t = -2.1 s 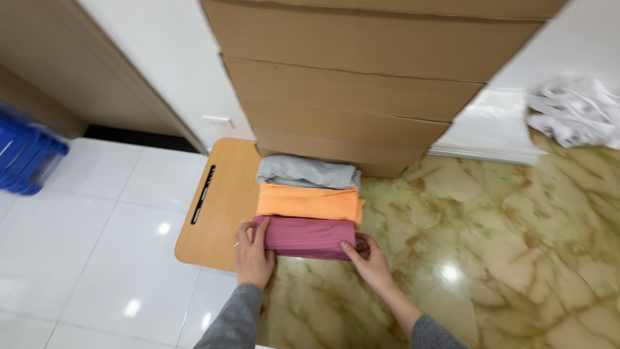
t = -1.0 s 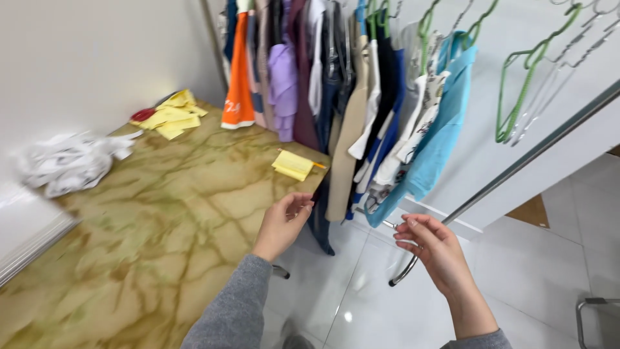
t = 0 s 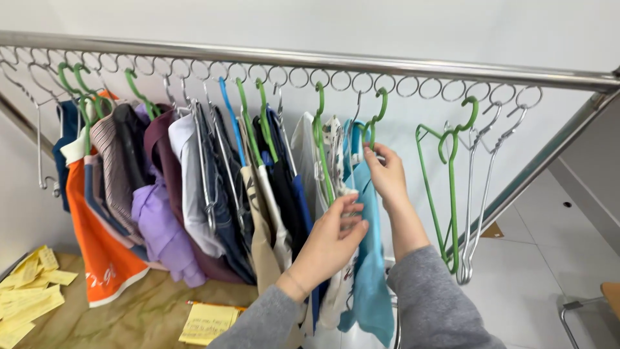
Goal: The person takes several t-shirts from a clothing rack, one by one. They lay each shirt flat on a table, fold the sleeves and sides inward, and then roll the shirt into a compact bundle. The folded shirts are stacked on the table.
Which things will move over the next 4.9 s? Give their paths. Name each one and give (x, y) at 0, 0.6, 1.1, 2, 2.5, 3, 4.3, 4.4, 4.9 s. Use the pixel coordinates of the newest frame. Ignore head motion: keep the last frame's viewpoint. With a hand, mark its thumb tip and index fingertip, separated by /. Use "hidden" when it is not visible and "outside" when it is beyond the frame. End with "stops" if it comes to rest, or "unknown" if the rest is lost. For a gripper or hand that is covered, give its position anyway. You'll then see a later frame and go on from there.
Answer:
light blue polo shirt: (370, 242) (381, 243) (379, 299) (385, 326) outside outside outside outside outside
green plastic hanger: (372, 141) (391, 171) (432, 243) (431, 200) (431, 200) (431, 200) hidden hidden hidden
left hand: (367, 224)/(357, 197) (414, 262)/(389, 261) (392, 283)/(376, 299) (380, 284)/(362, 304) (393, 339)/outside outside unknown
right hand: (364, 149)/(365, 144) (385, 169)/(384, 164) (404, 180)/(407, 196) (491, 204)/(497, 187) outside outside outside outside outside

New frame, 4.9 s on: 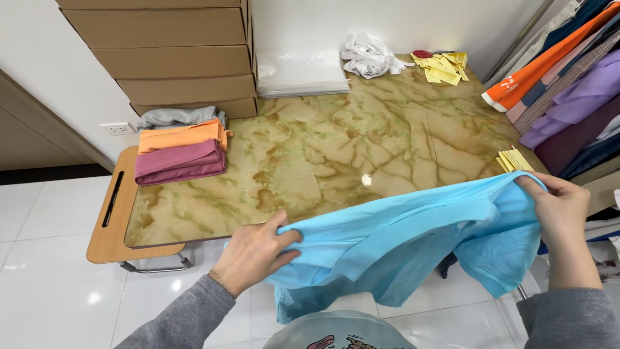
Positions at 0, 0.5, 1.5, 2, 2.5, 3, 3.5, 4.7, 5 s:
light blue polo shirt: (402, 242) (383, 238) (367, 182) (347, 148) (342, 151) (345, 153) (348, 155) (346, 165) (352, 170)
left hand: (298, 251)/(293, 240) (281, 235)/(272, 233) (240, 120)/(224, 124) (273, 101)/(263, 102) (299, 111)/(283, 114) (319, 106)/(324, 112) (271, 144)/(275, 154) (252, 136)/(245, 144) (325, 134)/(315, 134)
right hand: (519, 177)/(524, 173) (490, 178)/(492, 173) (526, 126)/(521, 123) (413, 93)/(419, 93) (376, 108)/(385, 103) (362, 105)/(367, 105) (406, 119)/(406, 116) (425, 140)/(444, 136) (420, 147)/(438, 154)

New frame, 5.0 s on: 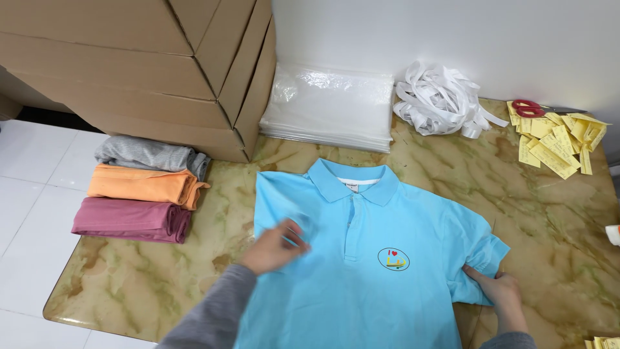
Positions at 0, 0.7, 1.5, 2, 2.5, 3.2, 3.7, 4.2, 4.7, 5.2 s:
light blue polo shirt: (349, 276) (350, 279) (346, 270) (343, 262) (338, 277) (335, 288) (334, 288) (335, 311) (339, 321) (324, 332)
left hand: (311, 249)/(299, 239) (295, 218)/(299, 215) (274, 201)/(273, 193) (270, 181)/(268, 172) (243, 220)/(254, 221) (251, 248)/(265, 249) (265, 254)/(265, 230) (250, 279)/(258, 279) (270, 290)/(270, 262) (245, 298)/(247, 299)
right hand: (463, 266)/(488, 281) (475, 274)/(501, 280) (440, 232)/(446, 228) (443, 206)/(447, 199) (467, 249)/(455, 249) (455, 264)/(418, 256) (419, 269)/(418, 252) (444, 300)/(426, 296) (420, 312)/(429, 289) (435, 330)/(425, 325)

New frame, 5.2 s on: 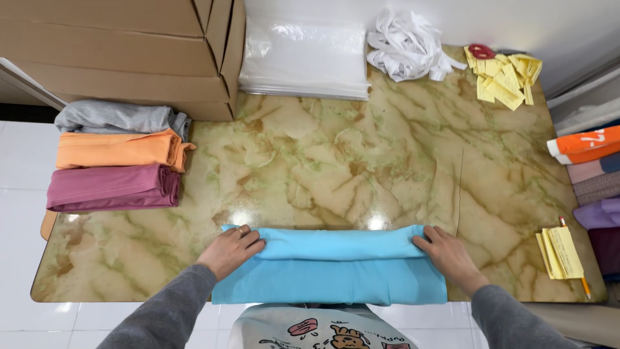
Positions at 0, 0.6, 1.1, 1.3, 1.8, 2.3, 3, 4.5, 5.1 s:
light blue polo shirt: (331, 264) (330, 267) (329, 264) (329, 264) (327, 263) (327, 267) (325, 245) (323, 242) (317, 232)
left hand: (254, 245)/(257, 245) (254, 261)/(247, 237) (237, 254)/(243, 237) (240, 252)/(236, 251) (242, 248)/(244, 232) (243, 257)/(236, 255) (227, 255)/(236, 245) (231, 232)/(240, 210) (242, 224)/(257, 209)
right hand: (425, 244)/(417, 242) (414, 254)/(410, 232) (424, 248)/(416, 241) (418, 261)/(421, 253) (419, 244)/(417, 230) (419, 258)/(426, 253) (422, 253)/(419, 240) (423, 224)/(409, 207) (395, 230)/(397, 201)

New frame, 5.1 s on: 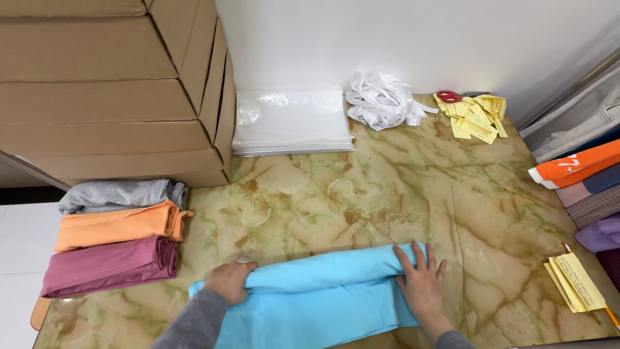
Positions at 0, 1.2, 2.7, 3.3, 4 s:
light blue polo shirt: (320, 289) (319, 309) (320, 309) (318, 312) (370, 288)
left hand: (241, 290)/(256, 271) (241, 313)/(237, 283) (284, 328)/(268, 294) (241, 340)/(229, 330) (394, 297)/(405, 273)
right hand: (400, 278)/(396, 247) (400, 306)/(391, 268) (353, 316)/(351, 285) (329, 301)/(330, 283) (362, 311)/(353, 307)

